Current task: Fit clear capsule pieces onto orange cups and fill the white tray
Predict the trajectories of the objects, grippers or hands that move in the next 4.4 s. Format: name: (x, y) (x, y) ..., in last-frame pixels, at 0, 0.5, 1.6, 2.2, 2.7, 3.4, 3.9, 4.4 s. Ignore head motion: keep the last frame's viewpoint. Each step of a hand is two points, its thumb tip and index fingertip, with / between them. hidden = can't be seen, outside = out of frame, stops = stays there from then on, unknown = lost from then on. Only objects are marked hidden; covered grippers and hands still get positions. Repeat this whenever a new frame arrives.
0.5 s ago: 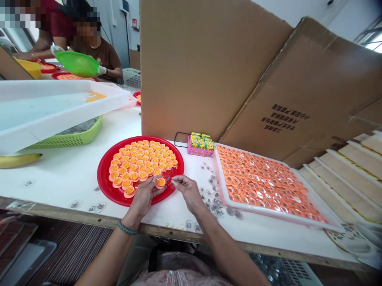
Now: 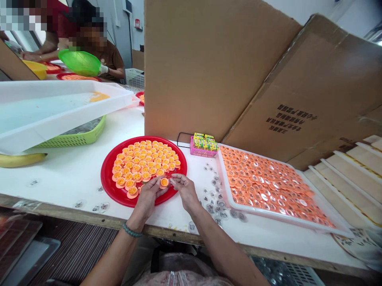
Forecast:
orange plastic cup: (164, 183) (164, 183) (167, 183) (208, 179) (252, 179) hidden hidden hidden
orange plastic cup: hidden hidden hidden hidden hidden (143, 189) (154, 180) (161, 182)
clear capsule piece: (171, 181) (165, 182) (167, 181) (208, 178) (252, 179) hidden hidden hidden
left hand: (163, 179)/(165, 177) (163, 180)/(166, 176) (173, 189)/(164, 169) (167, 192)/(167, 178) unknown
right hand: (171, 179)/(172, 177) (167, 179)/(168, 178) (164, 182)/(164, 182) (209, 179)/(209, 176) (254, 176)/(252, 183) (142, 194)/(141, 187) (157, 183)/(151, 176) (165, 185)/(158, 182)

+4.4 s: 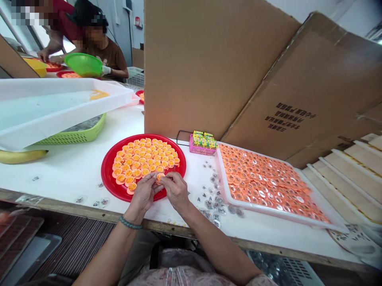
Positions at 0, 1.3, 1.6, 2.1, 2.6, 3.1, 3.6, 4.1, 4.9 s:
clear capsule piece: hidden (180, 182) (170, 178) (166, 177) (168, 180) (169, 179) (167, 181) (162, 184) (161, 183)
left hand: (158, 176)/(158, 174) (162, 177)/(161, 176) (163, 177)/(161, 177) (161, 177)/(160, 176) (160, 177)/(161, 176) (160, 177)/(162, 175) (161, 178)/(163, 177) (164, 180)/(166, 178) (168, 188)/(168, 180)
right hand: (163, 181)/(157, 178) (182, 183)/(181, 178) (173, 178)/(173, 171) (168, 181)/(166, 175) (171, 178)/(171, 176) (171, 179)/(171, 174) (168, 182)/(171, 179) (164, 181)/(164, 180) (164, 182)/(164, 182)

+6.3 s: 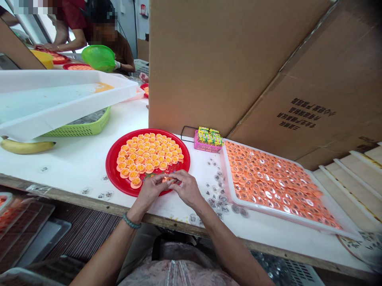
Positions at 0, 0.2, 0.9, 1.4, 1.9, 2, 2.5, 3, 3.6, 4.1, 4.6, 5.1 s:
orange plastic cup: (165, 180) (165, 180) (169, 181) (230, 173) (254, 182) hidden hidden hidden hidden hidden hidden hidden
orange plastic cup: (136, 183) (136, 183) (136, 183) (136, 183) (136, 183) (136, 183) (136, 183) (140, 182) (160, 173) (165, 171) (162, 176) (164, 177)
clear capsule piece: (166, 179) (166, 179) (169, 180) (230, 172) (255, 181) hidden hidden hidden hidden hidden hidden hidden
left hand: (172, 182)/(174, 176) (172, 182)/(173, 178) (172, 184)/(165, 168) unknown
right hand: (170, 184)/(167, 177) (169, 185)/(165, 177) (166, 182)/(166, 180) (232, 172)/(229, 171) (255, 177)/(254, 181) (251, 176)/(249, 175) (144, 182)/(143, 178) (139, 186)/(141, 179) (164, 176)/(159, 168) (171, 180)/(167, 171) (179, 180)/(175, 172) (207, 188)/(202, 187)

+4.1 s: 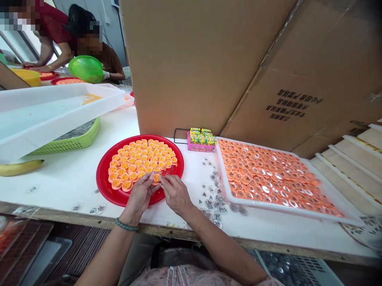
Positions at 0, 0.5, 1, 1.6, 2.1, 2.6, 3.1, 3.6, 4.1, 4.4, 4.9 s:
clear capsule piece: hidden hidden hidden hidden (185, 181) (164, 181) (156, 181) stops
left hand: (155, 176)/(156, 173) (156, 179)/(157, 176) (155, 177)/(158, 179) (155, 177)/(158, 178) (154, 177)/(157, 177) (154, 177)/(158, 175) (153, 178)/(156, 174) (154, 178)/(157, 173) (160, 184)/(160, 173) (160, 182)/(162, 173) (162, 185)/(157, 170)
right hand: (163, 186)/(159, 177) (171, 185)/(167, 177) (203, 189)/(198, 189) (200, 183)/(194, 182) (187, 181)/(185, 175) (167, 184)/(168, 177) (161, 179)/(163, 176) (157, 179)/(158, 177) (161, 184)/(160, 181) (163, 183)/(161, 182) (163, 181)/(161, 176)

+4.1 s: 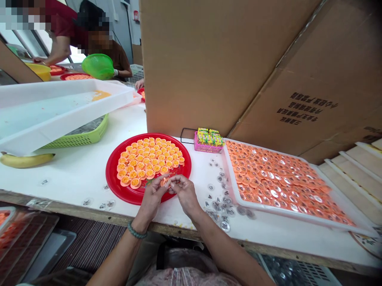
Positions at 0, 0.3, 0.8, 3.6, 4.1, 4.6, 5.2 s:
left hand: (169, 183)/(169, 173) (169, 182)/(170, 172) (172, 184)/(165, 169) (153, 179)/(152, 175) unknown
right hand: (170, 183)/(169, 181) (172, 182)/(170, 181) (173, 180)/(170, 176) (184, 221)/(180, 227) (177, 206)/(176, 207) (208, 159)/(207, 158) (162, 172)/(164, 168)

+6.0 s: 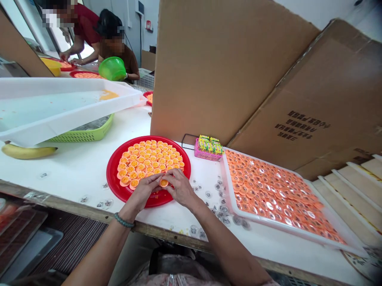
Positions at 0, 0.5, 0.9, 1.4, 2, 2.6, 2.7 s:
clear capsule piece: hidden hidden hidden hidden (187, 184) (172, 183) (171, 183)
left hand: (163, 179)/(166, 175) (166, 184)/(169, 180) (167, 183)/(167, 180) (167, 183)/(165, 180) (168, 181)/(164, 180) (175, 187)/(174, 182) (176, 188)/(175, 182)
right hand: (165, 186)/(160, 180) (168, 188)/(163, 179) (196, 181)/(194, 180) (195, 184)/(193, 183) (189, 184)/(189, 183) (174, 182)/(174, 184) (174, 182)/(174, 183)

